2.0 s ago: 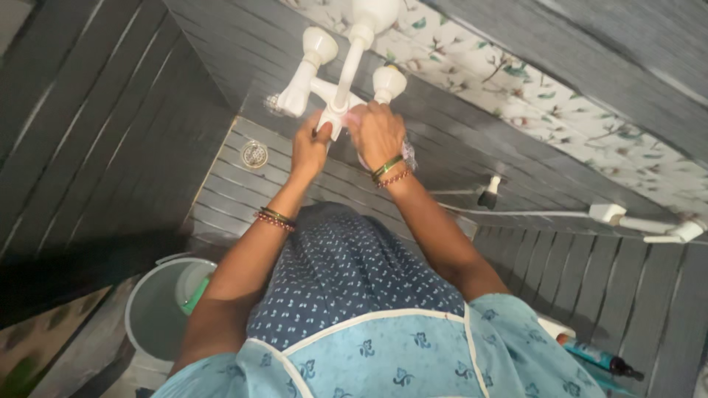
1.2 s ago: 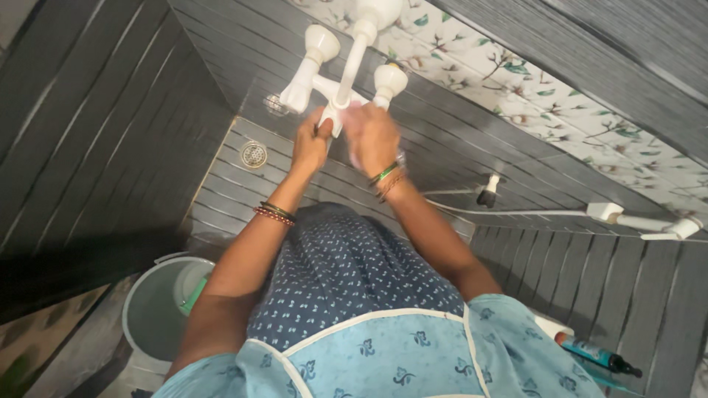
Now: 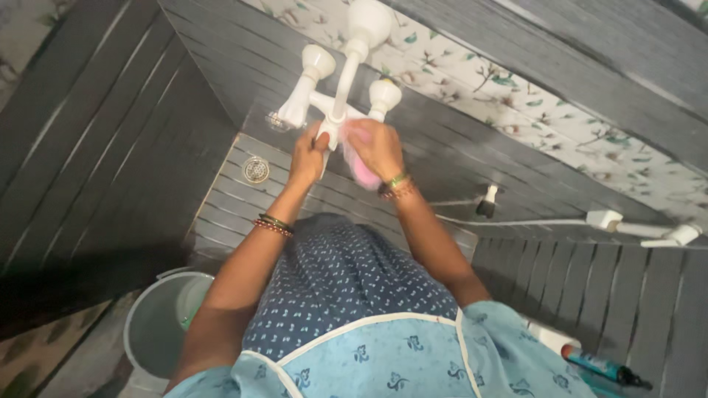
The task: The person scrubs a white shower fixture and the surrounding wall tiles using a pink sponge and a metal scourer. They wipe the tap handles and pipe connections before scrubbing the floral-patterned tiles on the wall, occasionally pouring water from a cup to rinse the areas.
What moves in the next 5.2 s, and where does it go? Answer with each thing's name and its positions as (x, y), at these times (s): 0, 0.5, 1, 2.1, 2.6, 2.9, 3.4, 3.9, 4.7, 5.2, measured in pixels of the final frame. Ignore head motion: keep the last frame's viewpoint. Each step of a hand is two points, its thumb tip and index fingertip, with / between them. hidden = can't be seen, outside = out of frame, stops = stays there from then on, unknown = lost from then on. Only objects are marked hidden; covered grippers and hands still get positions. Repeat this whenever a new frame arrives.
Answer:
pink scrubber with metal scourer: (361, 157) (355, 154) (365, 154) (312, 138) (325, 142) (321, 139) (313, 141) (304, 144) (299, 147) (313, 138)
left hand: (327, 134)/(321, 121) (327, 132)/(320, 119) (326, 155)/(323, 146) (311, 135)/(307, 106) (321, 148)/(338, 135) (316, 142)/(323, 127) (315, 135)/(326, 116) (321, 137)/(312, 115) (319, 128)/(306, 117) (321, 118)/(310, 110)
right hand: (348, 133)/(349, 125) (343, 140)/(339, 130) (362, 142)/(364, 126) (325, 151)/(325, 140) (338, 155)/(336, 147) (343, 160)/(337, 148) (344, 157)/(340, 146) (342, 159)/(339, 150) (338, 162)/(337, 155) (340, 164)/(339, 157)

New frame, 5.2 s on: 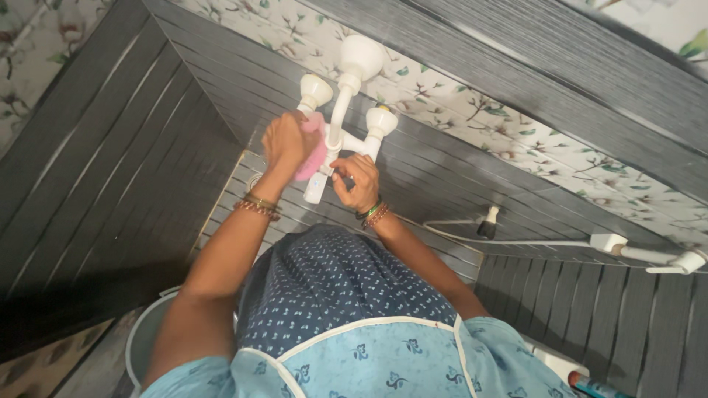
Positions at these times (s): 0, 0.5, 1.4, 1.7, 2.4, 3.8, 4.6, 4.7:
pink scrubber with metal scourer: (310, 148) (305, 155) (314, 137) (353, 72) (337, 84) (219, 116) (206, 146) (195, 155)
white handheld sprayer: (669, 260) (669, 260) (669, 260) (669, 260) (669, 260) (640, 255) (515, 91) (461, 60)
left hand: (318, 129)/(308, 121) (321, 142)/(308, 130) (322, 112)/(310, 111) (352, 53)/(349, 30) (346, 60)/(351, 49) (213, 101)/(211, 92) (206, 124)/(192, 114) (196, 133)/(181, 124)
right hand: (335, 174)/(334, 167) (333, 173)/(333, 165) (338, 170)/(338, 164) (337, 170)/(337, 164) (338, 169)/(338, 162) (642, 235)/(658, 243) (481, 85)/(491, 100) (429, 57)/(447, 71)

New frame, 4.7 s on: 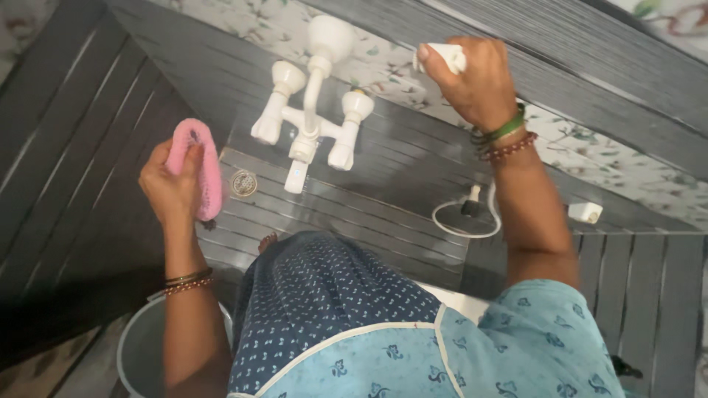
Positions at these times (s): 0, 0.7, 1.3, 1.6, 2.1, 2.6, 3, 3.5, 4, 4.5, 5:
pink scrubber with metal scourer: (199, 168) (200, 183) (202, 185) (204, 183) (202, 177) (212, 182) (213, 174) (174, 207) (170, 214) (185, 191) (170, 201)
white handheld sprayer: (449, 61) (344, 121) (364, 142) (336, 168) (321, 134) (352, 128) (508, 179) (662, 249) (631, 254) (642, 249) (639, 238)
left hand: (198, 146)/(182, 138) (196, 161)/(184, 154) (199, 163)/(185, 155) (204, 162)/(189, 155) (202, 158)/(191, 151) (211, 162)/(200, 151) (218, 157)/(208, 148) (173, 198)/(167, 194) (163, 202)/(156, 197) (179, 175)/(170, 167) (169, 181)/(156, 171)
right hand: (420, 54)/(439, 65) (334, 124)/(355, 123) (350, 143)/(371, 147) (325, 171)/(346, 167) (305, 132)/(333, 134) (333, 125)/(360, 128) (491, 184)/(508, 175) (637, 238)/(661, 241) (628, 240)/(638, 246) (643, 233)/(668, 240) (611, 222)/(637, 226)

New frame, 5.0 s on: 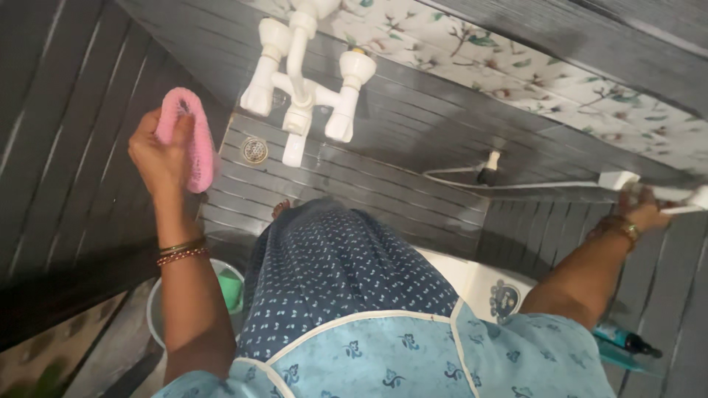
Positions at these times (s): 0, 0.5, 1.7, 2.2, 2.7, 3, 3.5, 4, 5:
pink scrubber with metal scourer: (189, 139) (187, 153) (363, 163) (456, 119) (468, 40) (495, 28) (408, 10) (421, 31) (598, 60)
left hand: (186, 118)/(174, 108) (179, 138)/(165, 129) (270, 166)/(273, 152) (257, 114)/(255, 107) (332, 49)/(330, 39) (321, 51)/(320, 38) (321, 41)/(317, 31) (317, 37)/(316, 25) (341, 46)/(354, 26)
right hand: (656, 179)/(687, 183) (464, 175)/(458, 178) (358, 168)/(364, 143) (447, 135)/(481, 103) (475, 60)/(491, 37) (499, 39)/(511, 21) (422, 26)/outside (436, 42)/(441, 27) (563, 59)/(599, 55)

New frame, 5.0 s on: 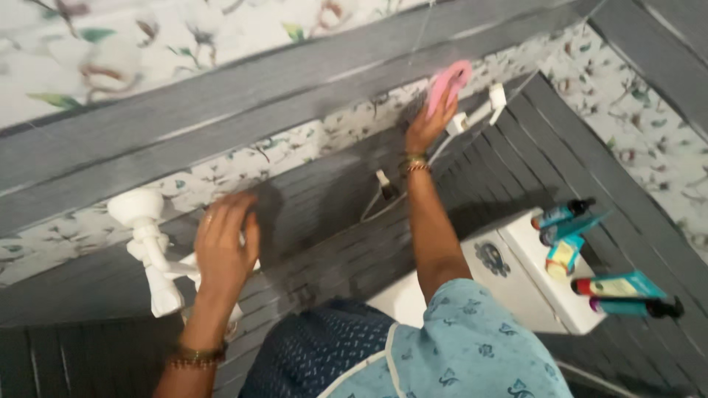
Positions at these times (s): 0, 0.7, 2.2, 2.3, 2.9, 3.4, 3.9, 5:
pink scrubber with metal scourer: (446, 88) (336, 163) (457, 105) (387, 106) (286, 66) (358, 16) (175, 152) (112, 183)
left hand: (250, 219)/(250, 201) (174, 348)/(165, 328) (319, 220)/(329, 186) (351, 206)/(353, 172) (355, 214)/(337, 183) (309, 265)/(284, 245) (191, 323)/(161, 306) outside
right hand: (422, 100)/(444, 86) (325, 173)/(332, 153) (421, 124)/(454, 107) (361, 115)/(386, 84) (301, 77)/(311, 36) (360, 47)/(374, 4) (224, 158)/(189, 145) (128, 200)/(112, 187)

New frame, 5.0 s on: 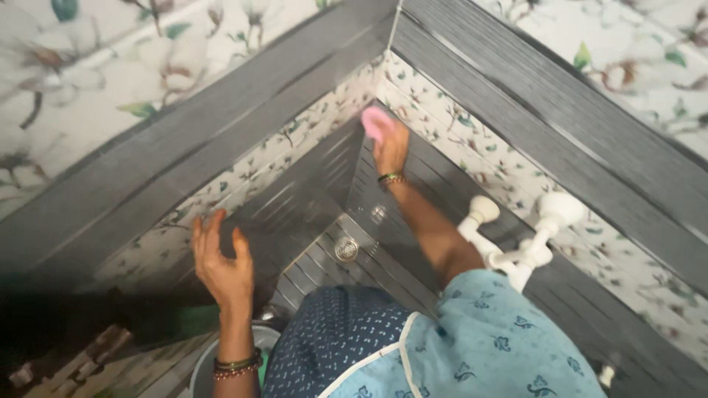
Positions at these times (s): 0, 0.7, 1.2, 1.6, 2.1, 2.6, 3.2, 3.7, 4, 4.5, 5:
pink scrubber with metal scourer: (376, 124) (343, 139) (286, 180) (366, 131) (319, 158) (326, 149) (378, 109) (318, 156) (361, 141) (326, 169) (322, 139)
left hand: (239, 232)/(222, 211) (229, 226)/(200, 206) (230, 223)/(198, 208) (231, 220)/(203, 207) (238, 219)/(209, 206) (235, 221)/(208, 207) (237, 223)/(209, 209) (239, 222)/(212, 212) (235, 222)/(214, 212) (241, 221)/(217, 212) (241, 222)/(211, 210)
right hand: (374, 140)/(374, 126) (322, 147)/(348, 134) (276, 191)/(299, 166) (356, 128)/(370, 127) (302, 167)/(324, 150) (311, 164)/(332, 148) (364, 116)/(383, 108) (314, 171)/(319, 150) (341, 144)/(370, 127) (316, 188)/(331, 159) (311, 166)/(336, 135)

